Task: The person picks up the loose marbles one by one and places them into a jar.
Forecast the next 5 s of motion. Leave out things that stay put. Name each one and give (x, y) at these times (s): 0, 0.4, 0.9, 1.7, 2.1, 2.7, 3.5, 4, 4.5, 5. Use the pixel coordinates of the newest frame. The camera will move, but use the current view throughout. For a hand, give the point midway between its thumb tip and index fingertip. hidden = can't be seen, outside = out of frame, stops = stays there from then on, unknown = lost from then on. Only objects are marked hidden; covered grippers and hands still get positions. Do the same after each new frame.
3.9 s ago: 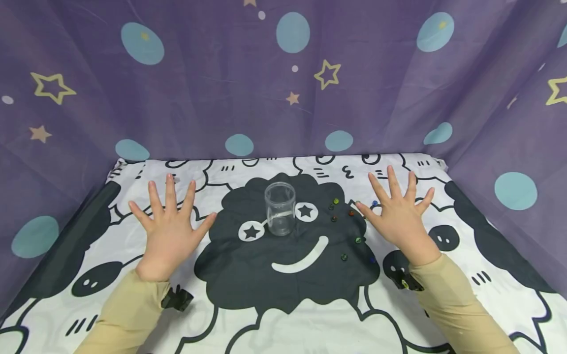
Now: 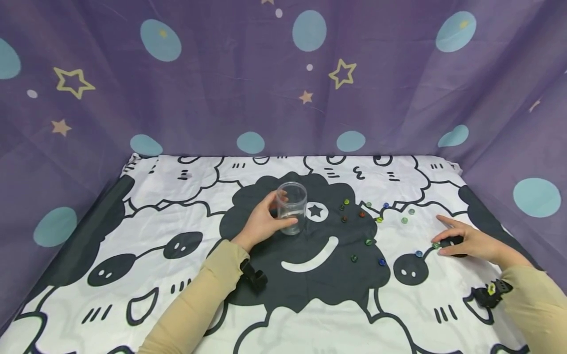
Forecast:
pale green glass marble: (436, 245) (436, 245) (435, 240) (432, 227) (422, 221) (395, 208) (357, 196) (336, 189) (318, 186) (302, 186)
right hand: (429, 247) (429, 248) (429, 242) (426, 229) (416, 224) (387, 211) (350, 199) (330, 192) (311, 189) (296, 189)

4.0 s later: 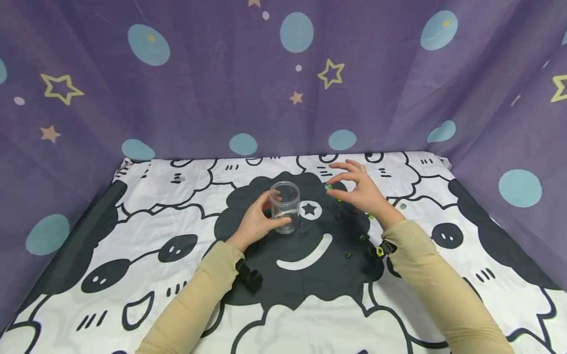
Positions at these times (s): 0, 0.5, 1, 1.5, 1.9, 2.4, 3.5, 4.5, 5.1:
pale green glass marble: (328, 187) (310, 184) (294, 185) (289, 187) hidden hidden hidden hidden hidden
right hand: (322, 190) (304, 187) (288, 188) (284, 189) (284, 189) (286, 190) (310, 196) (358, 188) (388, 185)

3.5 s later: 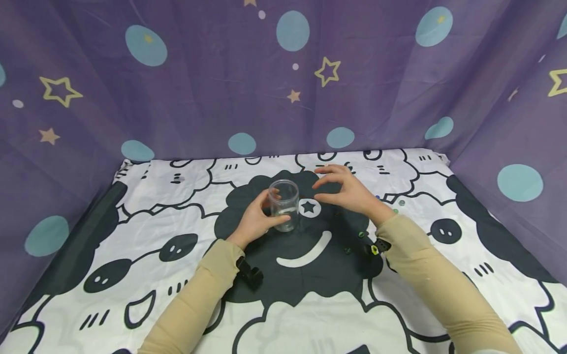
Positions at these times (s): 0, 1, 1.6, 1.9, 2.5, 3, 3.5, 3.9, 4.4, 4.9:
right hand: (309, 194) (356, 186) (386, 182) (397, 183) (399, 196) (395, 202) stops

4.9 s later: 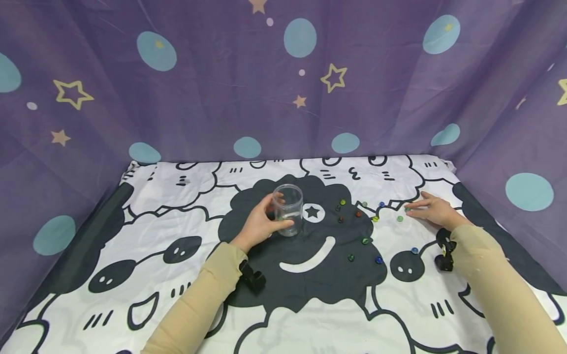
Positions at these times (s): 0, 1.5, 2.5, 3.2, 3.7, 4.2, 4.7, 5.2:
clear grey-green glass marble: (407, 209) (408, 209) (414, 186) (401, 179) (385, 176) (372, 177) (356, 176) (334, 176)
right hand: (399, 211) (400, 211) (404, 186) (390, 179) (379, 178) (365, 179) (349, 179) (327, 179)

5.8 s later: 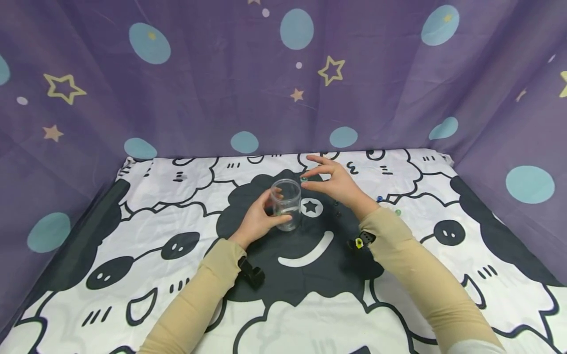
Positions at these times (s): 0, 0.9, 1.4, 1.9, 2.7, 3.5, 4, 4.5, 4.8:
right hand: (297, 182) (288, 183) (301, 181) (332, 170) (385, 173) (403, 222) (404, 241) (401, 247) (401, 247)

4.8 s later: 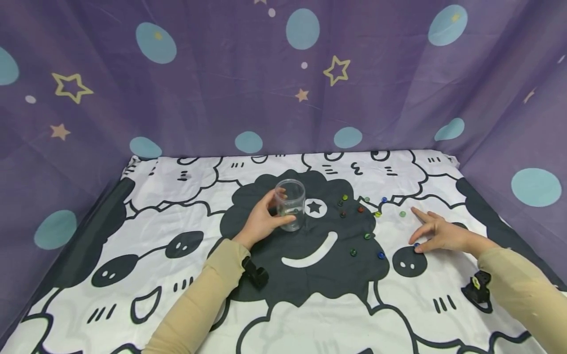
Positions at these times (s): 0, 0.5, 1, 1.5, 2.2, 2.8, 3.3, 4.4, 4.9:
light blue glass marble: (416, 246) (417, 246) (419, 245) (419, 236) (409, 217) (396, 202) (385, 198) (347, 183) (330, 178)
right hand: (406, 248) (411, 250) (412, 249) (413, 239) (402, 221) (388, 205) (379, 197) (339, 185) (321, 180)

